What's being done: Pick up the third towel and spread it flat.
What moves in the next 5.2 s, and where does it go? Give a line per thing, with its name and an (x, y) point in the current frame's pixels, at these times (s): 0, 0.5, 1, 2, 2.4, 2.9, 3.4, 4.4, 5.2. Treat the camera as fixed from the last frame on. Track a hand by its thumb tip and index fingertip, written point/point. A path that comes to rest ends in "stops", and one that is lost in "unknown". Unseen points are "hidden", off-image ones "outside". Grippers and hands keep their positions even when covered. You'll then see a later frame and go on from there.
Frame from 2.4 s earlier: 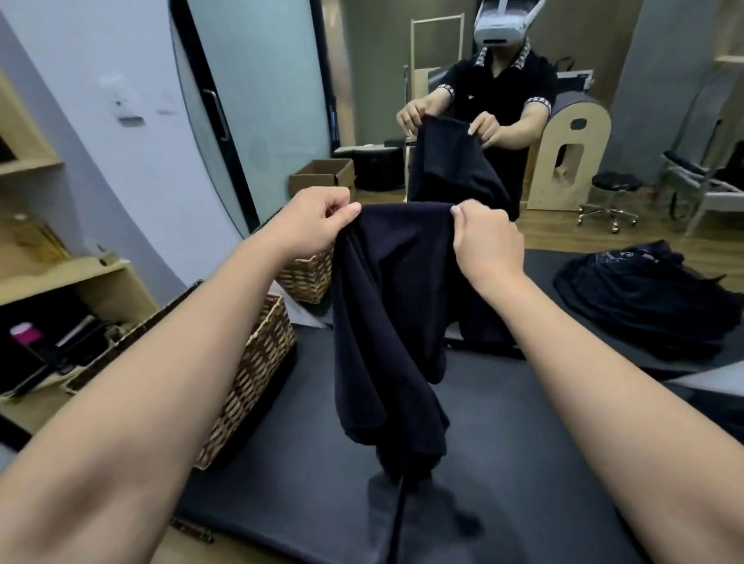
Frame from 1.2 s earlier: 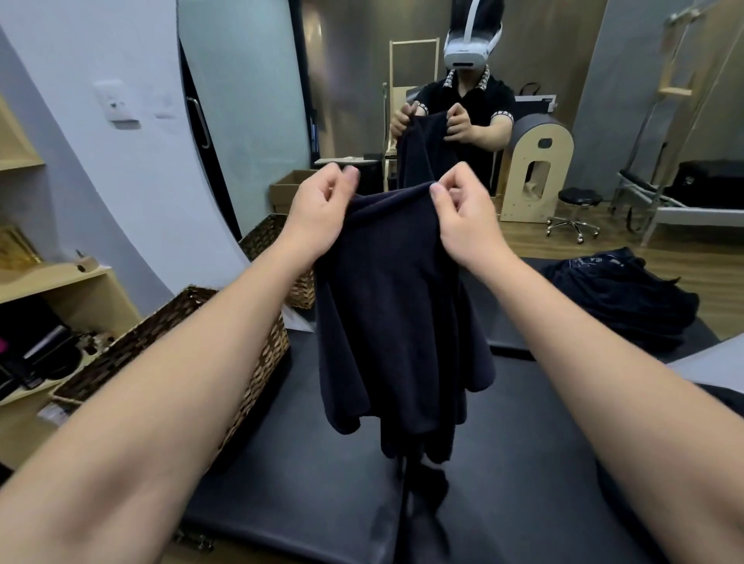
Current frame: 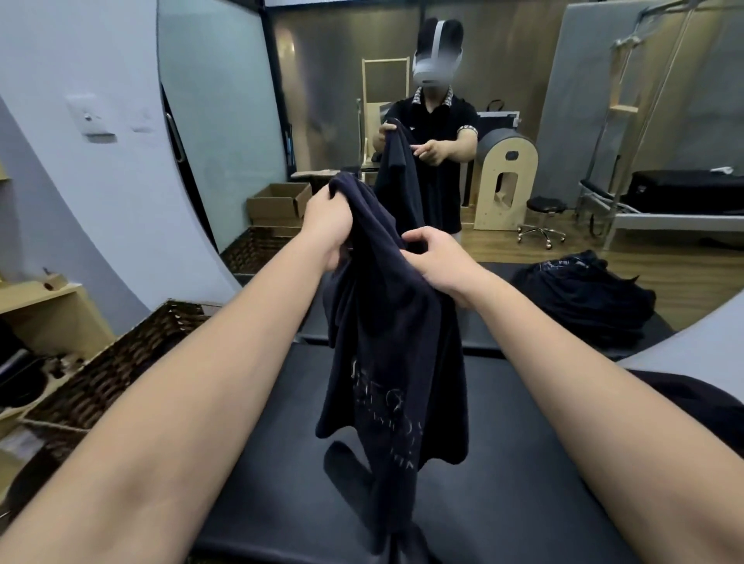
navy towel with white logo: (393, 343) (399, 338) (399, 322) (428, 346) (406, 335) (383, 341) (399, 316) (361, 309) (401, 317)
left hand: (346, 188)/(361, 188) (350, 180)/(362, 185) (353, 207)/(368, 211) (378, 201)/(364, 217) (384, 198)/(358, 221) (346, 232)/(322, 242) (360, 153)/(345, 173) (281, 226)/(253, 201) (312, 247)/(294, 212)
right hand: (388, 251)/(396, 246) (402, 235)/(405, 241) (446, 184)/(445, 190) (490, 204)/(491, 209) (471, 266)/(488, 235) (505, 243)/(508, 232) (485, 189)/(491, 171) (454, 209)/(488, 200) (526, 167)/(546, 183)

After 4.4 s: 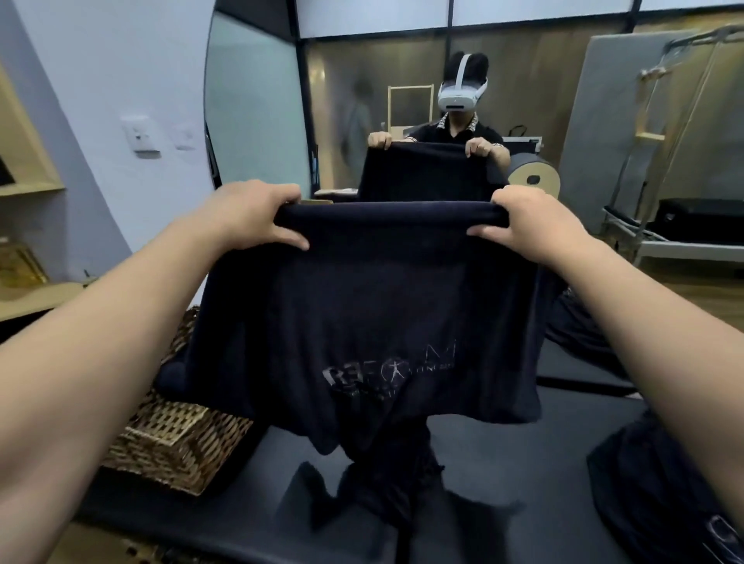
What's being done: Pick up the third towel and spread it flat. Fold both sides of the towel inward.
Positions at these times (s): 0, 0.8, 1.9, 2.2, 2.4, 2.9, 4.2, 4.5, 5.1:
navy towel with white logo: (378, 320) (416, 329) outside outside outside outside (444, 470) (444, 470) (438, 461)
left hand: (308, 239)/(284, 215) (335, 259)/(320, 226) (309, 262)/(322, 246) (231, 213)/(275, 187) (233, 190)/(270, 170) (361, 304)/(361, 298) (386, 421)/(368, 409) (379, 418)/(362, 406) (383, 403)/(374, 387)
right hand: (471, 229)/(504, 221) (541, 191)/(560, 207) outside unknown

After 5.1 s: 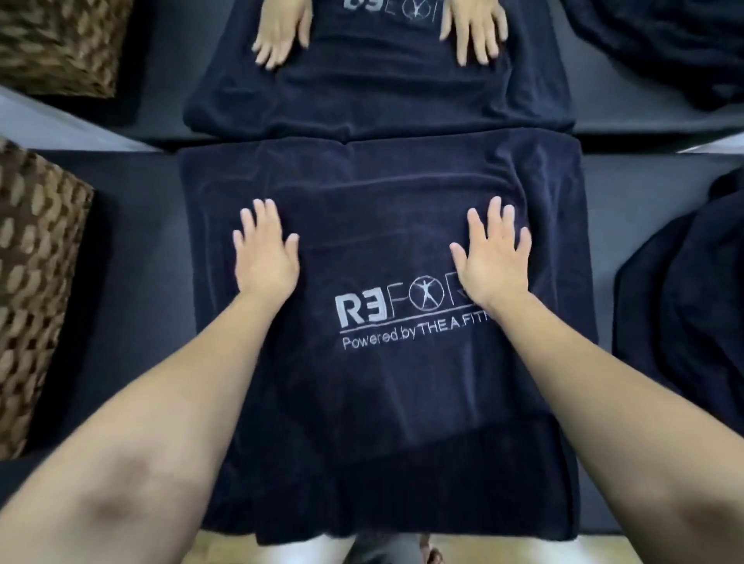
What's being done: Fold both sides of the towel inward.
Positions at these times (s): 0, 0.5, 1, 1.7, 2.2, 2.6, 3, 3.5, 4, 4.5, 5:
navy towel with white logo: (389, 314) (389, 314) (391, 317) (374, 366) (377, 380) (394, 401) (389, 393) (389, 370) stops
left hand: (288, 237)/(265, 209) (385, 479)/(370, 414) (285, 440)/(315, 393) outside/(201, 533) outside outside outside outside outside (259, 557)/(266, 522) (468, 282)/(477, 265)
right hand: (457, 249)/(477, 218) (456, 460)/(469, 396) (536, 408)/(527, 359) outside/(528, 515) outside/(580, 563) outside outside (530, 556)/(526, 544) outside (536, 543)/(529, 530) (575, 304)/(575, 296)

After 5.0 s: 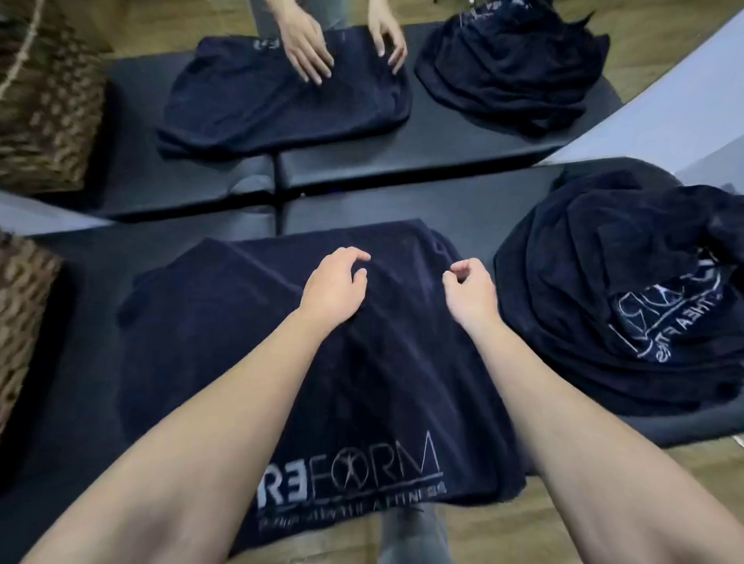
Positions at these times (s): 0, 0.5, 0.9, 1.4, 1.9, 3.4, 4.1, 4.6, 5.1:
navy towel with white logo: (331, 366) (328, 357) (340, 325) (350, 321) (350, 321) (315, 327) (318, 356) (313, 372) (308, 390)
left hand: (359, 270)/(367, 258) (391, 226)/(391, 223) (400, 198)/(401, 195) (409, 183)/(406, 174) (239, 262)/(219, 253) (138, 233)/(147, 245) (148, 337)/(155, 352) (158, 448)/(135, 466) (146, 518)/(134, 534)
right hand: (448, 276)/(451, 272) (414, 222)/(412, 241) (466, 194)/(467, 198) (487, 187)/(500, 178) (279, 261)/(277, 252) (226, 257)/(240, 230) (182, 353)/(190, 334) (176, 449)/(189, 417) (181, 482)/(195, 441)

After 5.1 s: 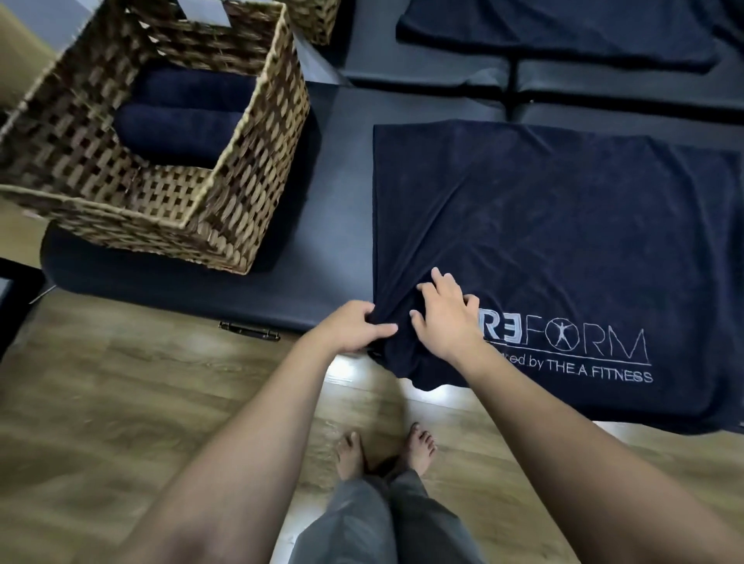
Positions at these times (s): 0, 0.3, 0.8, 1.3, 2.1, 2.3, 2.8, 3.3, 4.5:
navy towel with white logo: (558, 267) (553, 270) (545, 275) (542, 278) (551, 259) (537, 257) (532, 268) (652, 286) (650, 270)
left hand: (395, 322)/(385, 331) (391, 349)/(391, 349) (406, 361)/(403, 368) (403, 346)/(401, 351) (374, 364)/(391, 382) (369, 378)/(386, 386) (375, 395)/(383, 401) (467, 407)/(467, 403) (602, 240)/(558, 236)
right hand: (415, 309)/(422, 284) (415, 310)/(422, 286) (406, 335)/(415, 313) (415, 333)/(414, 327) (396, 238)/(385, 234) (405, 224)/(370, 224) (409, 202)/(393, 205) (505, 156)/(492, 142) (707, 177)/(715, 186)

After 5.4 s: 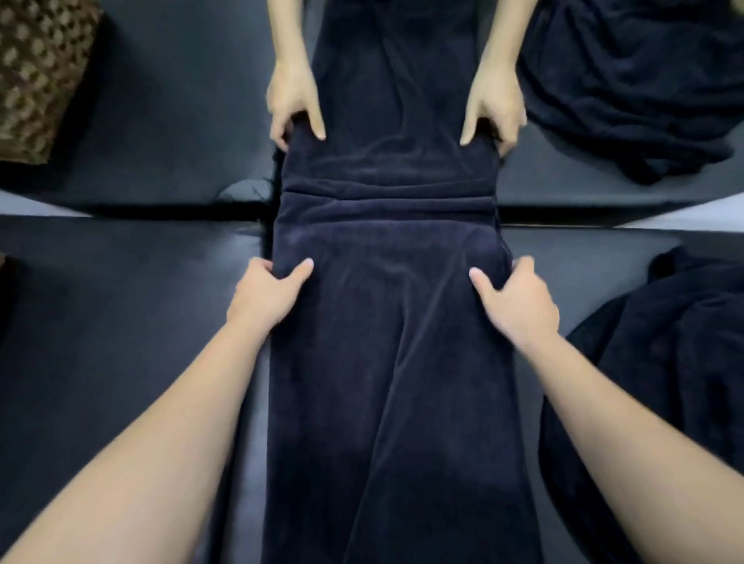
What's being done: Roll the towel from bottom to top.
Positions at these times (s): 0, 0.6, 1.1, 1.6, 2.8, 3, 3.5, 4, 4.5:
navy towel with white logo: (393, 401) (395, 417) (398, 443) (399, 487) (405, 544) (406, 553) outside outside outside
left hand: (306, 263)/(277, 274) (306, 309)/(300, 330) (320, 418)/(312, 423) (309, 542)/(303, 547) outside outside outside outside outside
right hand: (482, 269)/(510, 278) (467, 321)/(493, 327) (480, 393)/(506, 403) (483, 510)/(509, 520) outside outside outside outside outside

